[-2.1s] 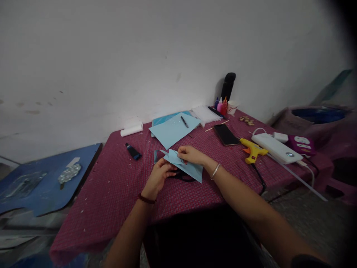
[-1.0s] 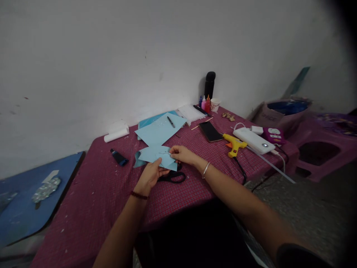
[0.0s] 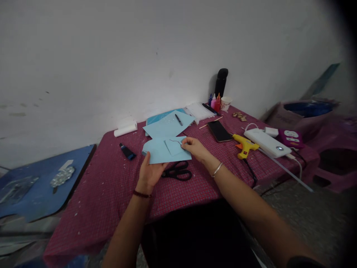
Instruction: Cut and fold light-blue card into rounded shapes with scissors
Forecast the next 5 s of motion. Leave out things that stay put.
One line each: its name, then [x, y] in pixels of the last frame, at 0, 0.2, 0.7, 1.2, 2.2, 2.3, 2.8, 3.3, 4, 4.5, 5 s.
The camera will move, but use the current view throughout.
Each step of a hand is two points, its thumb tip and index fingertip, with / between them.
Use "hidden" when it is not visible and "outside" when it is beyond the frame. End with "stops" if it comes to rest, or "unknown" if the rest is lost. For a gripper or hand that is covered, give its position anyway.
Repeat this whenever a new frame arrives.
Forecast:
large light-blue card piece with curved cut edge: [166, 150] [164, 149] [162, 154] [163, 153] [162, 153] [162, 154] [163, 154] [163, 153] [159, 149] [160, 152] [178, 130]
small light-blue card cutout: [175, 147] [176, 143] [165, 154] [167, 155] [167, 155] [167, 155] [167, 156] [168, 155] [168, 152] [168, 148] [188, 132]
left hand: [153, 151]/[160, 145] [153, 151]/[161, 145] [156, 152]/[168, 148] [154, 152]/[165, 147] [169, 164]/[168, 155] [169, 164]/[168, 155] [164, 159]/[167, 150] [149, 151]/[167, 148] [166, 157]/[168, 161] [174, 162]/[175, 163] [160, 155]/[154, 145]
right hand: [182, 146]/[184, 147] [184, 143]/[186, 143] [172, 151]/[174, 151] [175, 150]/[177, 150] [176, 151]/[176, 152] [175, 152]/[176, 152] [175, 153]/[176, 153] [176, 151]/[177, 152] [175, 152]/[178, 155] [168, 151]/[170, 149] [189, 134]/[191, 130]

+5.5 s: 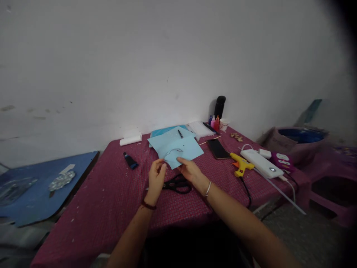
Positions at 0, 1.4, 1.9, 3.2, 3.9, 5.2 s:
large light-blue card piece with curved cut edge: [180, 150] [169, 161] [166, 160] [170, 163] stops
small light-blue card cutout: [173, 156] [163, 164] [168, 166] stops
left hand: [164, 165]/[163, 162] [160, 166]/[157, 168] [167, 170]/[166, 164] [167, 170]/[161, 157] stops
right hand: [178, 158]/[179, 151] [171, 173]/[170, 182] [174, 166]/[174, 161] [172, 165]/[174, 166] stops

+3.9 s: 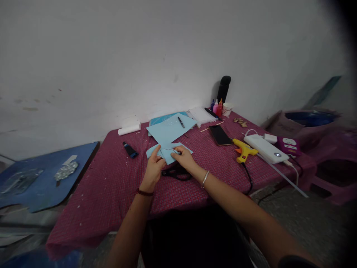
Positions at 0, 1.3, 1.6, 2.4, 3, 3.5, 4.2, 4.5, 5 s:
large light-blue card piece with curved cut edge: [169, 152] [168, 152] [167, 151] [164, 153] [163, 155] [162, 155] [161, 157] [162, 156] [162, 152]
left hand: [167, 159]/[160, 146] [162, 153]/[160, 147] [165, 157]/[160, 146] [163, 152]/[163, 149] [162, 152]/[163, 152] [163, 154]/[162, 156] [160, 153]/[162, 151] [164, 154]/[164, 156] [173, 159]/[170, 152]

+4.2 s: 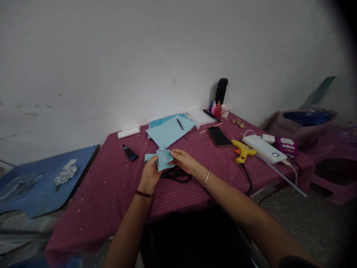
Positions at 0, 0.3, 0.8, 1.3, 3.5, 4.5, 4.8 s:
large light-blue card piece with curved cut edge: [160, 159] [162, 159] [161, 155] [160, 156] hidden [161, 153] [166, 145]
small light-blue card cutout: [165, 156] [168, 159] [172, 153] [171, 155] [185, 144] [180, 150] [183, 144]
left hand: [159, 155]/[161, 153] [163, 157]/[163, 158] [172, 161]/[169, 154] [169, 160]/[168, 161] unknown
right hand: [170, 153]/[171, 156] [167, 159]/[170, 159] [171, 154]/[171, 154] [172, 149]/[172, 153] [186, 144]/[186, 140] [178, 149]/[179, 147] [180, 144]/[182, 144]

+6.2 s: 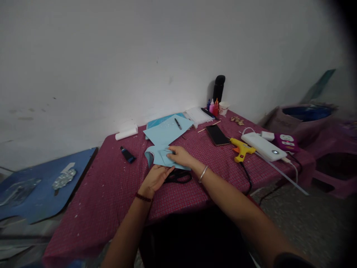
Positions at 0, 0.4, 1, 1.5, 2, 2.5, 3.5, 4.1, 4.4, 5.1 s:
large light-blue card piece with curved cut edge: [166, 158] [164, 157] [162, 159] [168, 158] [166, 157] [166, 156] [167, 157] [158, 157] [154, 151] [168, 145]
small light-blue card cutout: [166, 156] [166, 156] [166, 156] [169, 155] [167, 153] [166, 151] [165, 151] [157, 156] [158, 154] [160, 150]
left hand: [169, 168]/[167, 154] [170, 168]/[168, 154] [168, 163]/[168, 161] [170, 166]/[168, 154] [168, 165]/[157, 148] [172, 167]/[166, 151] [166, 162]/[164, 152] [158, 159]/[155, 151] unknown
right hand: [168, 156]/[167, 157] [168, 156]/[166, 156] [171, 152]/[168, 146] [166, 154]/[169, 155] [166, 152]/[168, 154] [165, 150]/[166, 151] [164, 151]/[165, 151] [163, 156]/[163, 159] [154, 164]/[153, 161] [168, 148]/[166, 145]

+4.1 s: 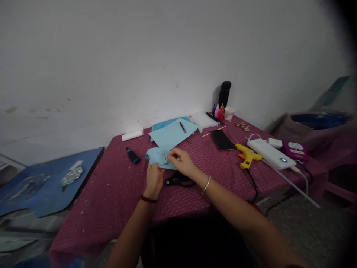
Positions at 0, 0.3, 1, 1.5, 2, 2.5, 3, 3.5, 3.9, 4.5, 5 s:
large light-blue card piece with curved cut edge: [163, 159] [159, 153] [174, 147] [170, 149] [168, 150] [167, 150] [169, 150] [168, 151] [169, 149] [166, 147] [169, 150]
small light-blue card cutout: [162, 158] [163, 156] [166, 152] [164, 157] [163, 156] [163, 156] [163, 156] [163, 156] [165, 155] [168, 151] [163, 157]
right hand: [168, 159]/[168, 161] [159, 166]/[158, 163] [173, 151]/[171, 147] [170, 154]/[168, 152] [167, 156]/[166, 154] [165, 158]/[165, 158] [165, 158]/[165, 159] [164, 160]/[165, 161] [167, 158]/[168, 158] [169, 155]/[171, 156] [165, 161]/[166, 161]

